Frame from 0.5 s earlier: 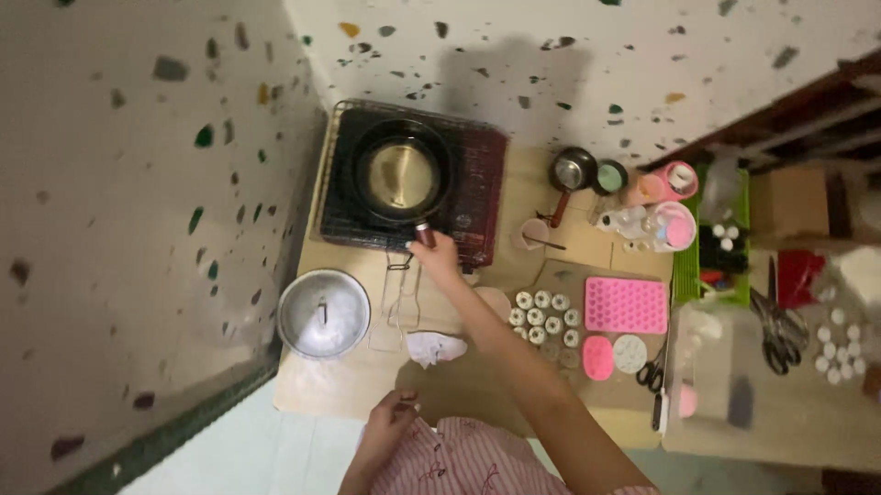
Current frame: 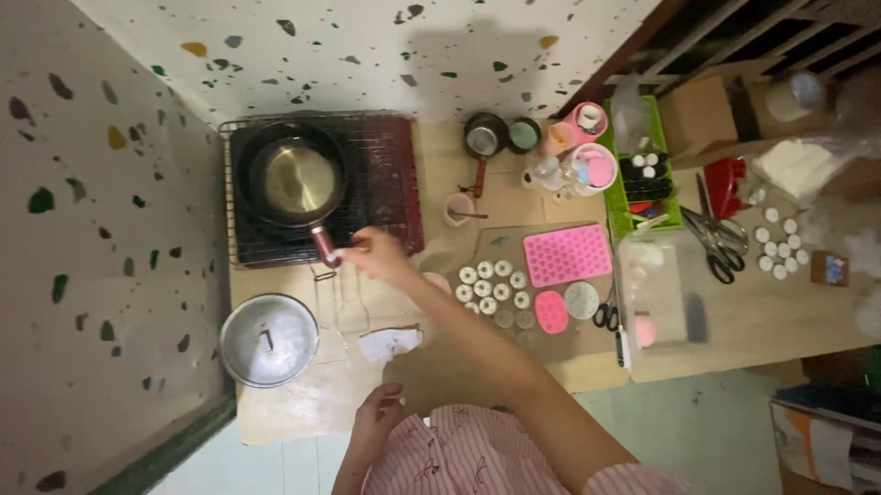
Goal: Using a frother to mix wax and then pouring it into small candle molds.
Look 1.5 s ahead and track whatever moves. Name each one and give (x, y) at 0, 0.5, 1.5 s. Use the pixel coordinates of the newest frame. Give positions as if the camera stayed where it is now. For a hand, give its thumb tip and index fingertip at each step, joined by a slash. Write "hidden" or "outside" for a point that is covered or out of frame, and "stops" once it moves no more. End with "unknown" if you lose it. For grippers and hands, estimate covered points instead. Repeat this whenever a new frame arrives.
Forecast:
small clear bottle: (553, 179) (569, 175) (545, 375)
left hand: (402, 407)/(399, 387) (459, 387)/(458, 370) (542, 388)/(532, 356)
right hand: (342, 254)/(353, 239) (565, 191)/(585, 181) (553, 365)/(570, 357)

